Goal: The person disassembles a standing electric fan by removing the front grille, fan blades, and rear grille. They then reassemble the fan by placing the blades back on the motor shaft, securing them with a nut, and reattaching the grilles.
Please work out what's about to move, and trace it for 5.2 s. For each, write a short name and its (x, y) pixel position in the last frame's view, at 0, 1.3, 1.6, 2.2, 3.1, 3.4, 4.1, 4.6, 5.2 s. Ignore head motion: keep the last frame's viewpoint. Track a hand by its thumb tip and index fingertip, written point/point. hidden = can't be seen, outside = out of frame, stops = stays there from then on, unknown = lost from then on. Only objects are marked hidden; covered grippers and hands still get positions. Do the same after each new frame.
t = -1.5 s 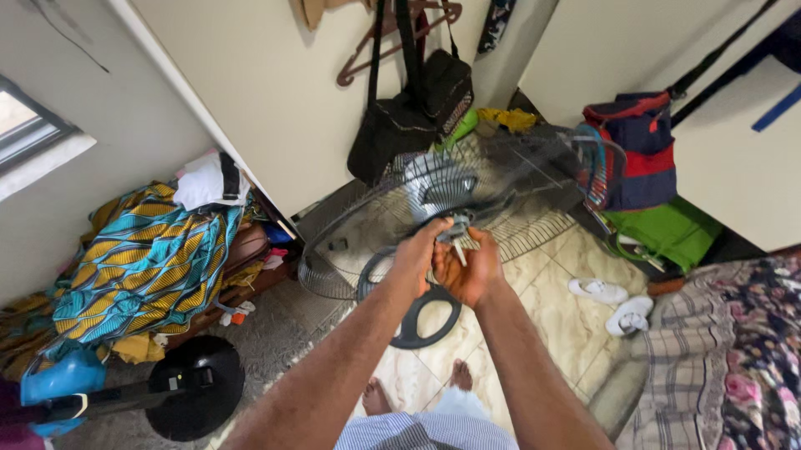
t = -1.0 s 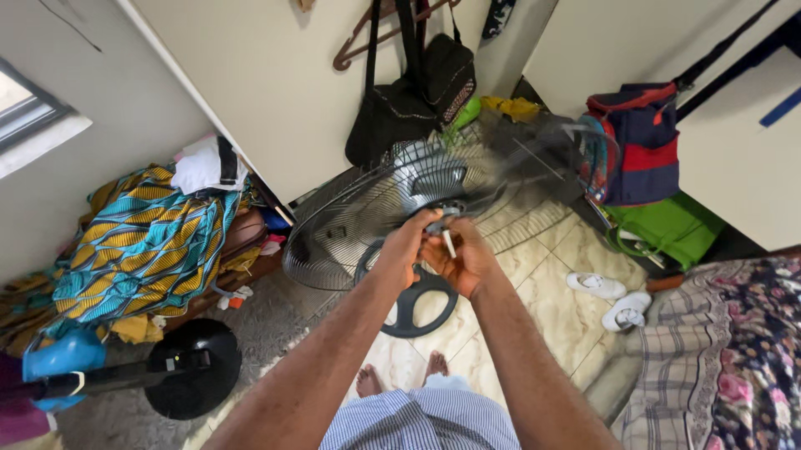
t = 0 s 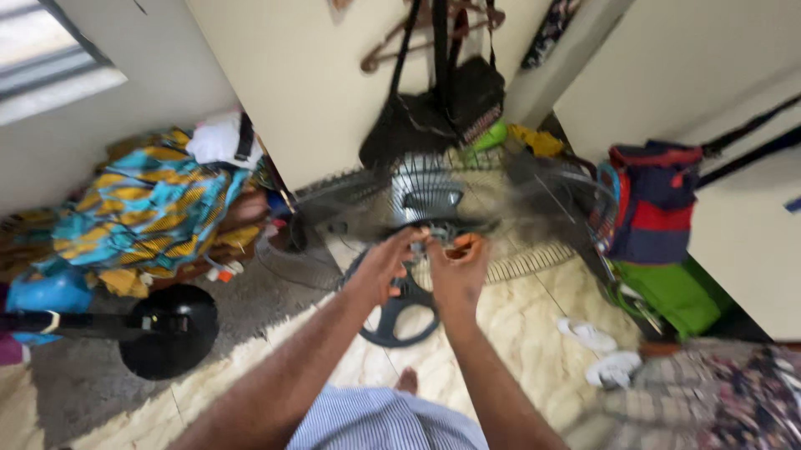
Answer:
grey plastic grille lock nut: (437, 235) (421, 240) (419, 229) (429, 234) (423, 237) (425, 234) stops
left hand: (417, 231)/(419, 238) (410, 232)/(404, 244) (409, 224)/(405, 242) (415, 228)/(408, 246) stops
right hand: (433, 238)/(456, 243) (430, 242)/(437, 244) (408, 249)/(423, 247) (431, 245)/(447, 243) (401, 250)/(431, 241) (402, 245)/(428, 239) (403, 246)/(434, 239) (405, 244)/(437, 241) (407, 242)/(441, 244)

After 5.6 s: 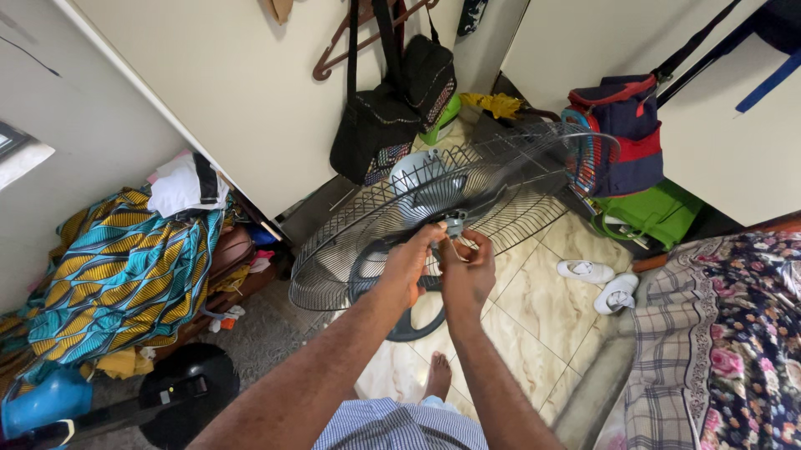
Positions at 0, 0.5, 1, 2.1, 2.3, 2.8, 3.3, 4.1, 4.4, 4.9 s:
left hand: (440, 230)/(436, 247) (436, 228)/(432, 248) (435, 226)/(434, 247) (437, 221)/(437, 243) (439, 222)/(435, 242) (436, 223)/(435, 243) (433, 228)/(432, 240) (432, 223)/(437, 248) (429, 226)/(429, 231) (430, 225)/(426, 238)
right hand: (445, 239)/(461, 236) (456, 232)/(459, 242) (428, 252)/(462, 233) (430, 238)/(460, 233) (448, 230)/(457, 232) (429, 247)/(461, 234) (466, 231)/(460, 246) (452, 229)/(427, 252) (455, 227)/(453, 239) (440, 228)/(437, 241)

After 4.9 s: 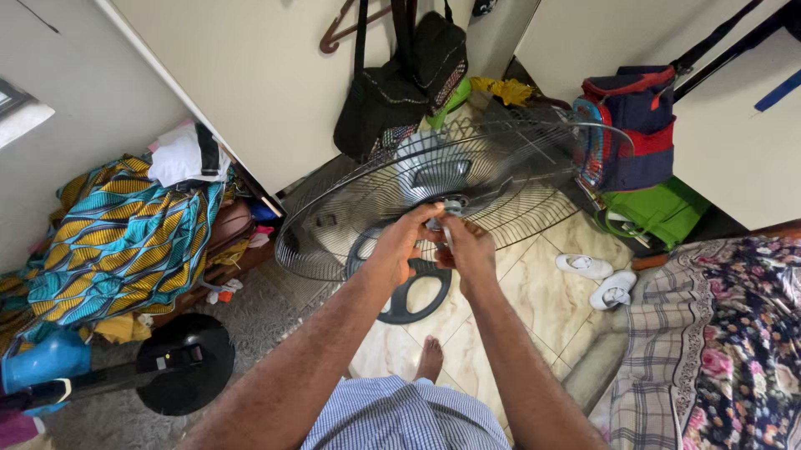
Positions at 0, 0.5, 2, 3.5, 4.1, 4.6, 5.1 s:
left hand: (436, 209)/(430, 222) (431, 207)/(426, 220) (433, 208)/(428, 212) (430, 221)/(440, 233) stops
right hand: (446, 213)/(442, 226) (438, 215)/(457, 214) (449, 214)/(449, 227) (452, 210)/(449, 228) (464, 206)/(438, 228) (464, 221)/(440, 238) (471, 216)/(454, 236)

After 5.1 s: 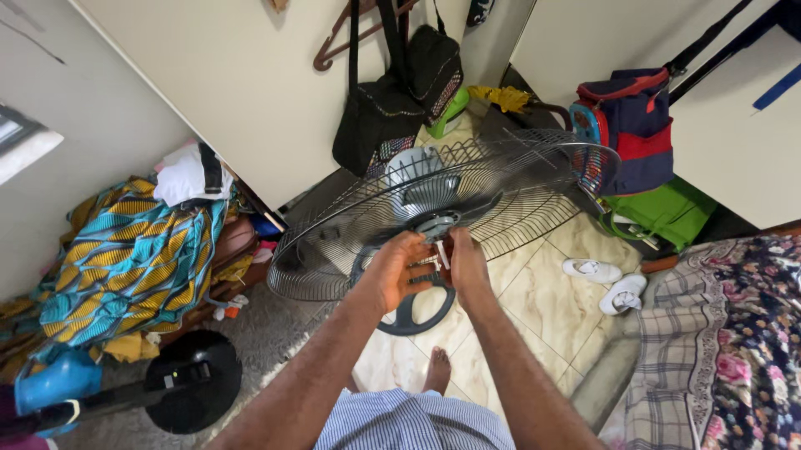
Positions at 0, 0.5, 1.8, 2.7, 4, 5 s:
left hand: (418, 234)/(430, 244) (423, 232)/(431, 244) (427, 219)/(432, 234) stops
right hand: (458, 228)/(443, 248) (455, 220)/(442, 245) (428, 230)/(445, 241) (453, 226)/(420, 240) (424, 236)/(449, 229) (457, 220)/(424, 235)

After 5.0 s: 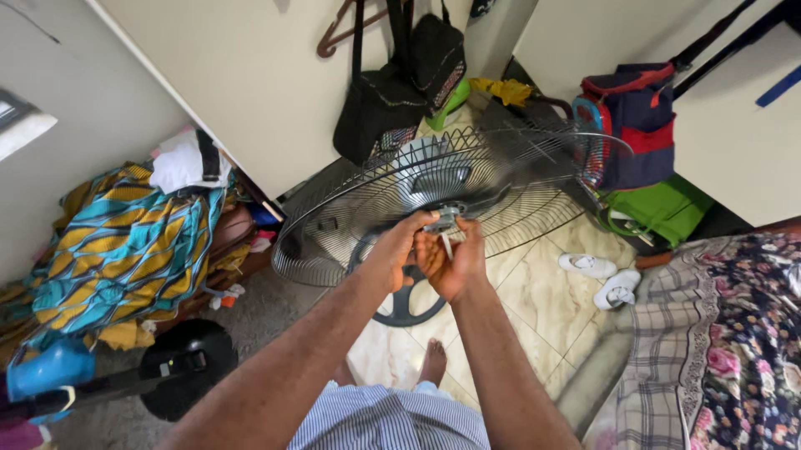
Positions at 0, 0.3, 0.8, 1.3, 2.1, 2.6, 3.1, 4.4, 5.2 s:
grey plastic grille lock nut: (443, 221) (446, 223) (450, 217) (453, 221) (458, 226) (459, 221) (460, 220) (459, 226) (450, 224)
left hand: (431, 217)/(433, 233) (436, 217)/(442, 241) (437, 215)/(435, 230) (440, 218)/(431, 238) (448, 222)/(446, 239) (444, 220)/(440, 233) (446, 220)/(448, 236) (444, 224)/(443, 240) (449, 235)/(429, 243)
right hand: (464, 217)/(430, 231) (464, 218)/(428, 240) (442, 226)/(449, 239) (462, 218)/(441, 239) (478, 222)/(445, 242) (447, 232)/(464, 240) (442, 229)/(463, 233) (473, 226)/(441, 242) (462, 228)/(435, 237)

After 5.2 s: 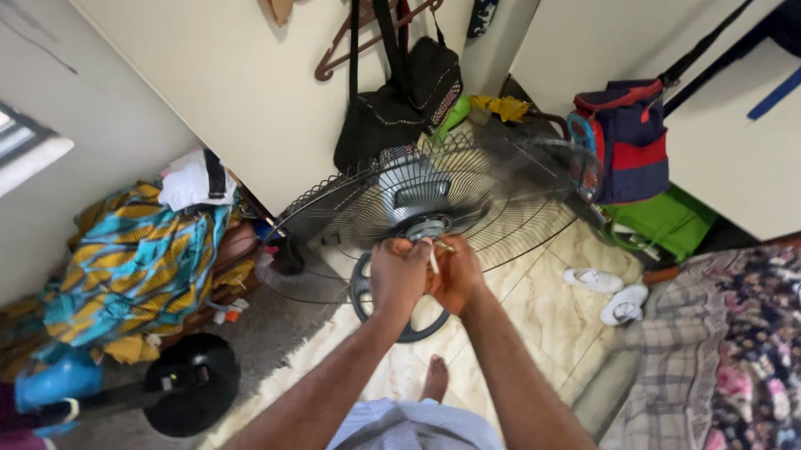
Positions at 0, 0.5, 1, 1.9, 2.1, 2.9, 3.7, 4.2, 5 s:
grey plastic grille lock nut: (425, 233) (439, 224) (437, 227) (435, 230) (430, 232) (427, 244) (436, 319) hidden hidden
left hand: (427, 245)/(410, 253) (420, 243)/(412, 242) (409, 232)/(416, 247) (423, 228)/(427, 247) (421, 231)/(426, 249) (415, 242)/(413, 253) outside outside outside
right hand: (442, 237)/(415, 247) (427, 228)/(436, 251) (453, 228)/(420, 241) (434, 227)/(443, 245) (441, 231)/(427, 253) (459, 247)/(447, 264) outside outside outside

